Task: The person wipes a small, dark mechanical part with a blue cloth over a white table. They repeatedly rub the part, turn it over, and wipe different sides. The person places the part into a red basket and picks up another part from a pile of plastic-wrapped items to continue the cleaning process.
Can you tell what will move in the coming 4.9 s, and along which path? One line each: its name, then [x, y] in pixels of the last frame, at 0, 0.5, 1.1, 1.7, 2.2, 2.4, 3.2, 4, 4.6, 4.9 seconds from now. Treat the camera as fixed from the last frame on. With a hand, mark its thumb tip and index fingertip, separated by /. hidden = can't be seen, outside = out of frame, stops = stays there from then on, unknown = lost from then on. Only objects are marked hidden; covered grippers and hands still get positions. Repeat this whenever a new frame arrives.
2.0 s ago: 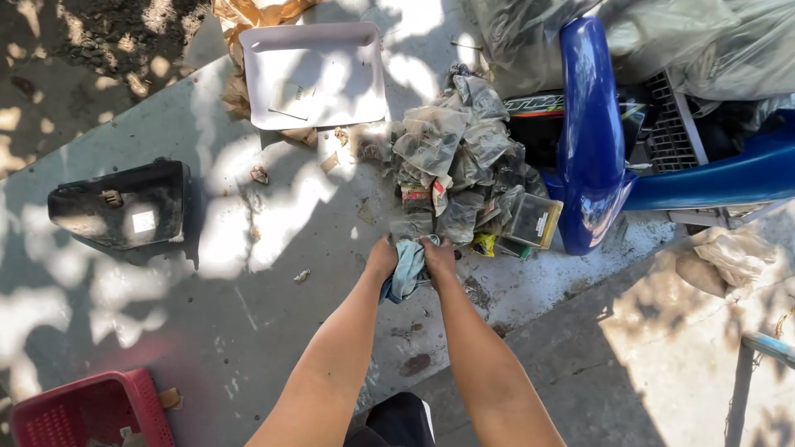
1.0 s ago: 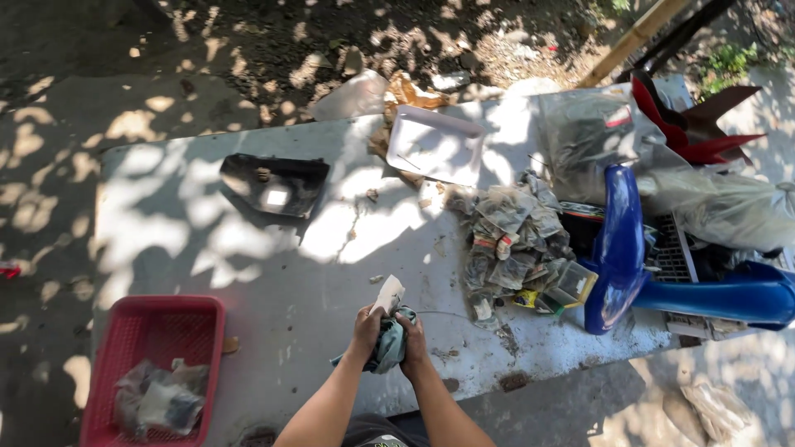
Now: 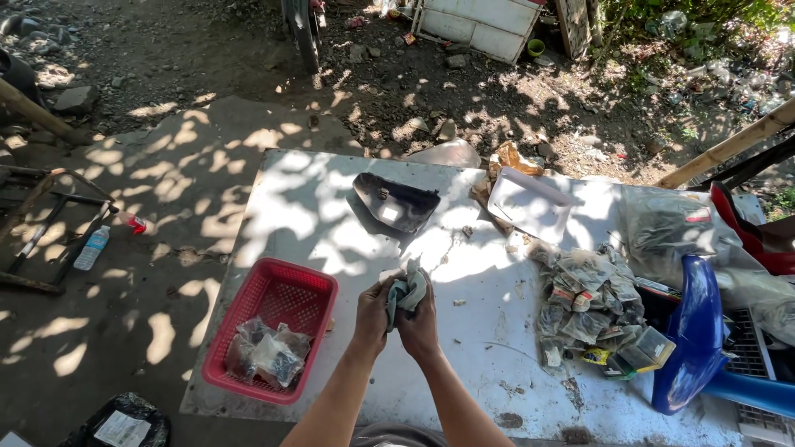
blue-grey cloth: [406, 292] [438, 276] [446, 270] [461, 275] [431, 309] [434, 305] [458, 280] [442, 293] [442, 281] [476, 276]
clear parts packet with red and white label: [391, 281] [409, 258] [417, 244] [400, 250] [405, 260] [404, 262] [427, 276] [416, 291] [420, 284] [432, 297]
left hand: [390, 278]/[399, 278] [404, 260]/[415, 259] [425, 259]/[418, 245] [400, 256]/[396, 252] [423, 276]/[407, 265] [424, 276]/[410, 266] [429, 291]/[437, 283] [430, 294]/[431, 301] [431, 296]/[433, 292] [443, 303]/[439, 299]
right hand: [395, 301]/[418, 263] [442, 272]/[447, 267] [418, 308]/[437, 270] [470, 272]/[473, 262] [433, 300]/[429, 278] [443, 293]/[442, 274] [446, 283]/[456, 279] [450, 284]/[449, 281] [440, 291]/[439, 288] [475, 278]/[477, 286]

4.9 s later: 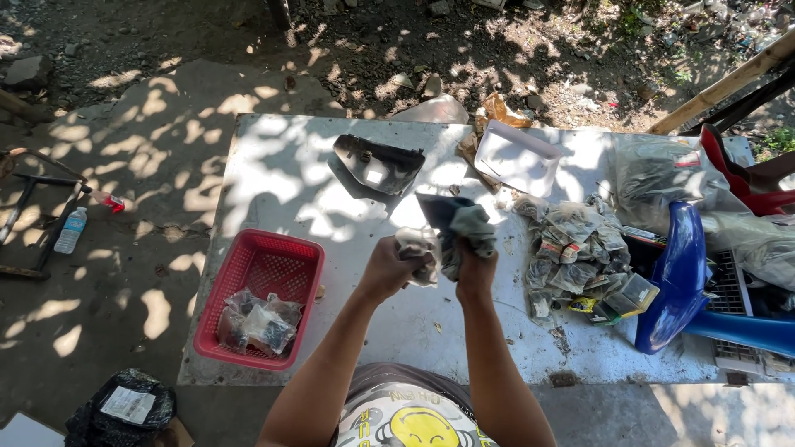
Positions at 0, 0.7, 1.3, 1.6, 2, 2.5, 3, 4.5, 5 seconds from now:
blue-grey cloth: [460, 228] [435, 240] [458, 247] [415, 274] [410, 276] [433, 211] [458, 235] [434, 228] [435, 261]
clear parts packet with red and white label: [417, 252] [405, 235] [396, 206] [400, 212] [404, 217] [396, 226] [435, 256] [410, 248] [400, 244]
left hand: [428, 257]/[424, 253] [413, 248]/[421, 240] [390, 213]/[393, 208] [392, 210]/[396, 207] [410, 218]/[412, 219] [409, 224]/[416, 230] [438, 248]/[446, 261] [424, 242]/[429, 250] [398, 231]/[404, 239]
right hand: [459, 230]/[461, 238] [432, 238]/[426, 243] [443, 249]/[435, 227] [422, 271]/[420, 215] [410, 269]/[410, 222] [425, 241]/[442, 200] [469, 223]/[456, 230] [426, 242]/[426, 236] [452, 225]/[428, 250]

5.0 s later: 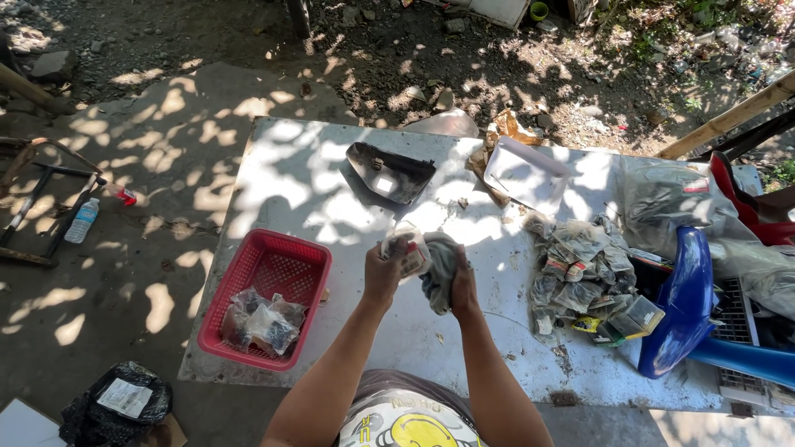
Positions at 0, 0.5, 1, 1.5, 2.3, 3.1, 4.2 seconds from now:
blue-grey cloth: [440, 269] [402, 308] [374, 315] [291, 349] [274, 334] [393, 312] [528, 318]
clear parts packet with red and white label: [406, 250] [392, 245] [366, 267] [291, 326] [279, 319] [293, 278] [293, 278]
clear packet of black rings: [543, 323] [543, 323] [543, 323] [543, 323] [543, 323] [543, 323] [545, 293]
left hand: [405, 237]/[410, 246] [391, 240]/[386, 236] [354, 273]/[347, 273] [251, 338]/[256, 314] [230, 348]/[238, 340] [391, 281]/[379, 302] [527, 289]/[519, 290]
right hand: [458, 235]/[433, 258] [395, 271]/[392, 266] [375, 272]/[378, 262] [278, 312]/[282, 321] [263, 301]/[267, 301] [405, 286]/[406, 281] [545, 304]/[557, 309]

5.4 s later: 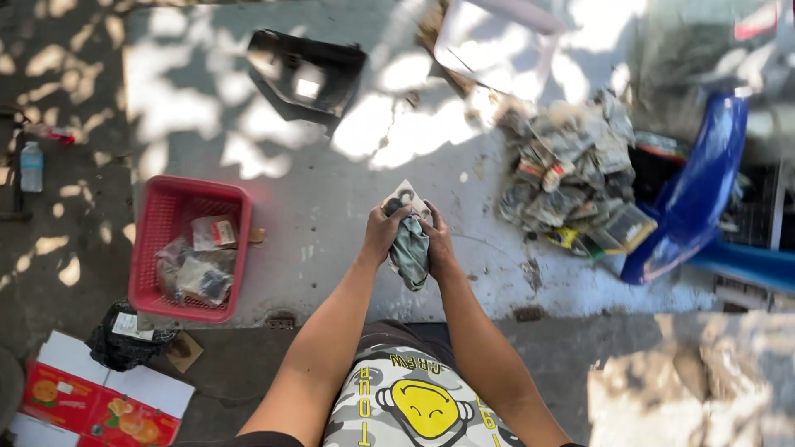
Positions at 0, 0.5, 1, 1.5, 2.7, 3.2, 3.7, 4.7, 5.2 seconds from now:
blue-grey cloth: [410, 252] [354, 224] [253, 252] [272, 264] [323, 252] [321, 257] [355, 264] [416, 286] [426, 289]
clear packet of black rings: [404, 202] [232, 235] [180, 267] [194, 275] [237, 286] [274, 290] [257, 326] [389, 286] [406, 285]
left hand: [411, 204]/[405, 198] [266, 208]/[266, 207] [232, 235]/[262, 241] [214, 213]/[270, 224] [279, 226]/[278, 206] [324, 245]/[330, 250] [315, 258]/[320, 243] [389, 270]/[396, 255] [410, 268]/[411, 253]
right hand: [418, 217]/[425, 201] [384, 205]/[364, 196] [235, 257]/[254, 232] [249, 249]/[274, 240] [376, 237]/[333, 206] [317, 237]/[321, 224] [356, 256]/[362, 226] [416, 258]/[421, 259] [422, 263]/[426, 260]

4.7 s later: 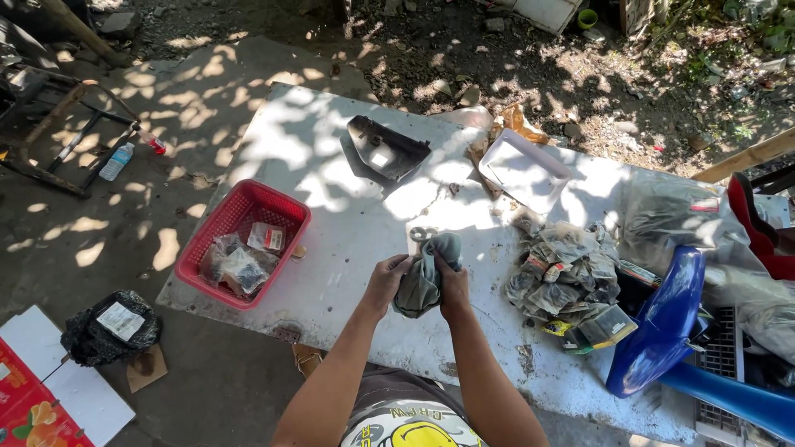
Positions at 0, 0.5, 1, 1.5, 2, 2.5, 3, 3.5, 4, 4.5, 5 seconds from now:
blue-grey cloth: [425, 278] [432, 281] [427, 290] [433, 277] [439, 273] [424, 283] [420, 282] [392, 293] [377, 278] [314, 292] [259, 285]
clear packet of black rings: [420, 240] [428, 240] [413, 238] [406, 251] [409, 251] [398, 256] [397, 276] [379, 266] [362, 257] [295, 236] [250, 261]
left hand: [410, 256]/[414, 254] [426, 259]/[426, 256] [422, 244]/[419, 250] [429, 246]/[420, 250] [420, 248]/[406, 244] [411, 252]/[396, 251] [390, 242]/[394, 246] [371, 236]/[371, 242] [358, 247]/[362, 250] [269, 221]/[274, 221] [219, 247]/[222, 249]
right hand: [433, 251]/[433, 260] [437, 254]/[437, 261] [423, 269]/[426, 251] [441, 254]/[438, 258] [442, 243]/[453, 241] [425, 254]/[427, 254] [421, 247]/[415, 251] [404, 239]/[403, 243] [381, 248]/[384, 253] [291, 262]/[300, 251] [240, 251]/[255, 256]

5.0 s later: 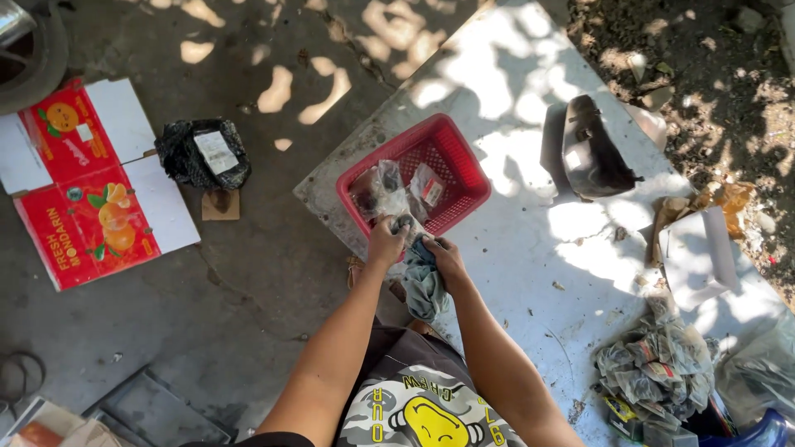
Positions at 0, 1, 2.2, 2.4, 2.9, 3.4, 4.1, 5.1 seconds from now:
blue-grey cloth: [422, 281] [473, 304] [604, 405] [621, 410] [645, 382] [611, 355] [658, 406] [660, 361]
clear packet of black rings: [404, 228] [388, 217] stops
small dusty packet with red stripe: [660, 371] [660, 371] [660, 371] [660, 371] [660, 354] [646, 340] [661, 361] [607, 345]
left hand: [406, 225]/[398, 219] [491, 273]/[472, 278] [641, 403]/[629, 394] [639, 401]/[628, 395] [681, 369]/[660, 347] [699, 364]/[675, 349] [698, 375]/[683, 376] [634, 354]/[630, 357]
right hand: [420, 236]/[424, 240] [505, 299]/[513, 285] [617, 409]/[612, 406] [638, 414]/[638, 405] [677, 384]/[657, 372] [636, 349]/[632, 347] [673, 387]/[667, 383] [648, 357]/[653, 355]

